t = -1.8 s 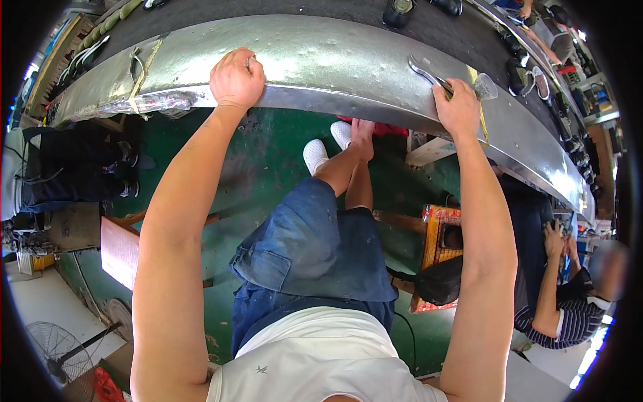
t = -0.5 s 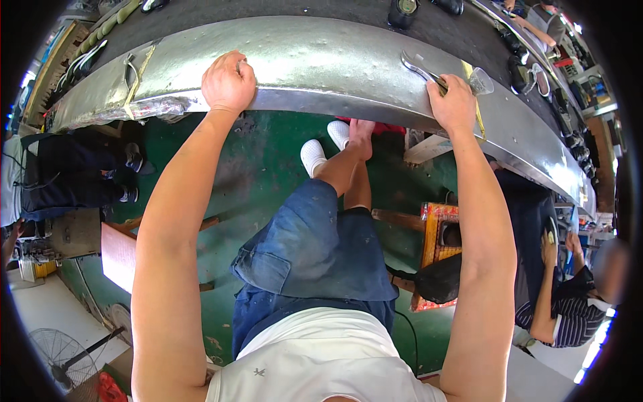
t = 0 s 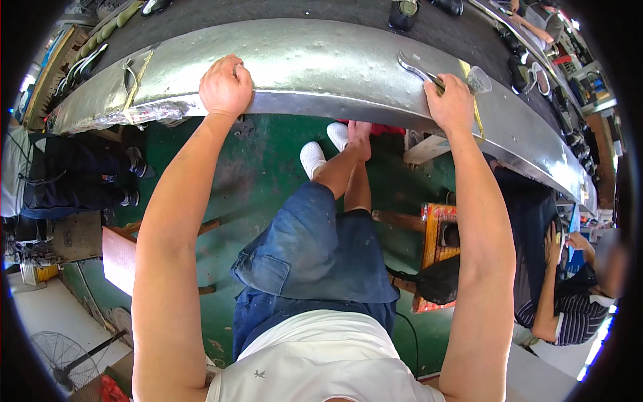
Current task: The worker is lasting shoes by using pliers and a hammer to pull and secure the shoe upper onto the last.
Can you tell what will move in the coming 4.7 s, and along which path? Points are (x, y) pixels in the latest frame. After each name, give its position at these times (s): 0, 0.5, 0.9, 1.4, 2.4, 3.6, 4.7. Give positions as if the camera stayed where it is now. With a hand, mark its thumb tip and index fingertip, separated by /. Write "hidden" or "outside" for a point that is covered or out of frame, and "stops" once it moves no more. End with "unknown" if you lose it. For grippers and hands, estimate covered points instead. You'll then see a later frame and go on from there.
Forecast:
metal lasting pliers: (421, 74) (421, 74) (421, 74) (421, 75) (422, 74) (424, 79) (434, 108)
right hand: (429, 83)/(441, 77) (428, 86)/(440, 79) (430, 86)/(441, 79) (430, 85)/(441, 78) (430, 84)/(441, 78) (433, 96)/(444, 81) (442, 124)/(451, 102)

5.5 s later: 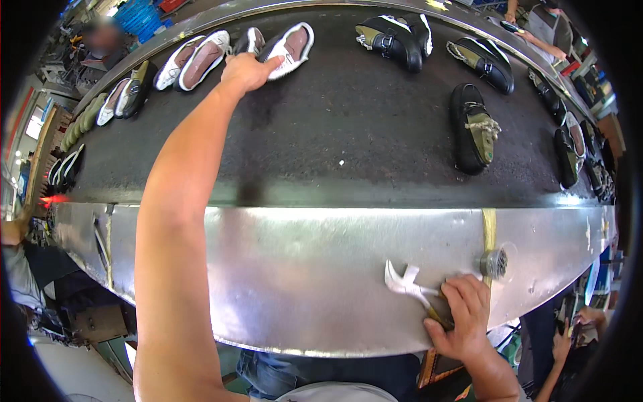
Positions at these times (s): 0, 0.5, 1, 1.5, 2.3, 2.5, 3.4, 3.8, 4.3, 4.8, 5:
metal lasting pliers: (417, 291) (415, 274) (418, 298) outside (356, 401) outside outside outside outside (371, 399) outside
black shoe on last with white edge: (286, 51) (221, 266) (224, 271) outside outside (330, 401) outside outside outside outside outside
black shoe on last with white edge: (247, 47) (181, 200) stops
left hand: (282, 62)/(251, 64) (192, 295)/(171, 264) (254, 255)/(232, 204) outside/(326, 386) (330, 391)/(334, 372) (332, 388)/(334, 370) outside outside outside outside/(330, 386) outside/(334, 390)
right hand: (430, 323)/(448, 289) (424, 300)/(446, 271) (422, 320)/(447, 298) outside outside outside outside outside outside outside/(363, 395) outside

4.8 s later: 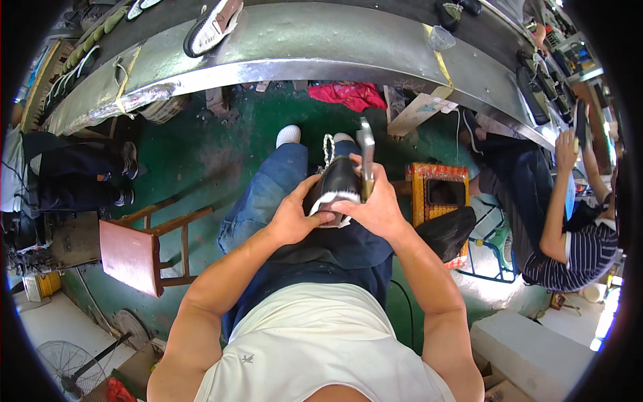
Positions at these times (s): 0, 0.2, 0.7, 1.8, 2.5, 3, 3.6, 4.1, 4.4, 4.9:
metal lasting pliers: (367, 159) (367, 189) (377, 214) (344, 237) (336, 244) (347, 218) (348, 197) (349, 221) (388, 227) (368, 238)
black shoe on last with white edge: (337, 191) (337, 201) (334, 221) (333, 221) (330, 210) (332, 213) (331, 213) (334, 214) (325, 199) (338, 221)
left hand: (332, 218)/(319, 178) (324, 197)/(324, 186) (327, 238)/(326, 207) (333, 247)/(318, 215) (301, 207)/(308, 204) (317, 217)/(313, 200) (327, 227)/(333, 208) (326, 235)/(309, 200) (311, 223)/(321, 169) (323, 201)/(331, 201)
right hand: (333, 209)/(357, 164) (335, 219)/(340, 198) (369, 238)/(369, 230) (377, 251)/(370, 243) (342, 262)/(348, 255) (362, 237)/(363, 223) (356, 207)/(364, 216) (359, 236)/(365, 247) (389, 237)/(379, 244) (377, 265)/(376, 253)

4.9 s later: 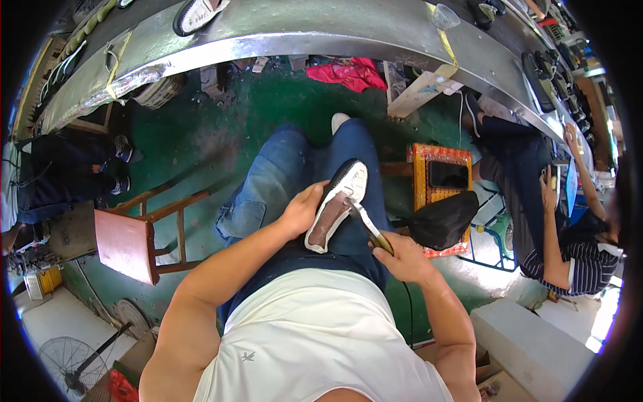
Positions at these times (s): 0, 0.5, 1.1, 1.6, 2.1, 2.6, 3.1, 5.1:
metal lasting pliers: (368, 223) (345, 216) (356, 212) (348, 180) (343, 214) (366, 199) (368, 190) (338, 184)
black shoe on last with white edge: (337, 205) (329, 197) (337, 191) (335, 195) (334, 194) (311, 3) outside outside
black shoe on last with white edge: (200, 14) (200, 14) (200, 14) (200, 14) (200, 14) (200, 14) (200, 14) (314, 201)
left hand: (321, 184)/(330, 183) (317, 195)/(313, 186) (329, 199)/(329, 169) (331, 203)/(313, 173) (326, 227)/(310, 183) (289, 3)/outside outside (310, 167)/(310, 145)
right hand: (377, 251)/(377, 239) (349, 235)/(354, 227) (360, 232)/(357, 233) (358, 196)/(361, 208) (354, 229)/(359, 226) (374, 206)/(360, 216) (378, 195)/(361, 209) (339, 205)/(344, 212)

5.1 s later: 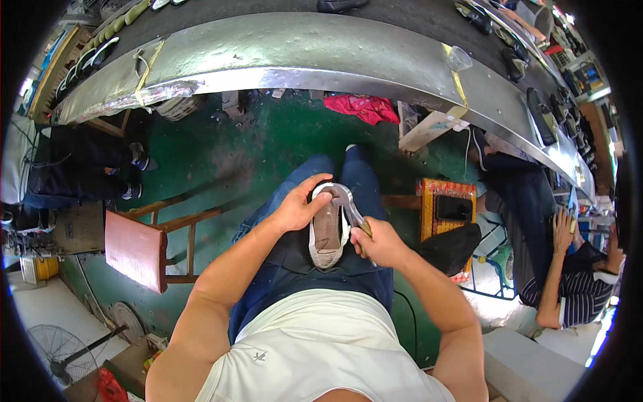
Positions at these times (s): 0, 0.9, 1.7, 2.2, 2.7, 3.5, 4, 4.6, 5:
metal lasting pliers: (353, 213) (344, 220) (373, 225) (358, 239) (354, 241) (350, 236) (360, 222) (360, 212) (379, 217)
black shoe on last with white edge: (328, 227) (325, 227) (331, 223) (346, 223) (346, 222) (344, 216) stops
left hand: (328, 196)/(329, 175) (323, 196)/(326, 180) (320, 228)/(327, 201) (338, 251)/(327, 211) (342, 250)/(325, 214) (316, 211)/(332, 219) (322, 211)/(324, 211) (332, 215)/(328, 200) (341, 225)/(344, 204)
right hand: (352, 233)/(357, 239) (354, 245)/(357, 240) (374, 251)/(377, 245) (382, 250)/(377, 229) (376, 255)/(373, 240) (355, 256)/(364, 248) (368, 240)/(375, 227) (372, 229)/(375, 214) (387, 235)/(391, 240)

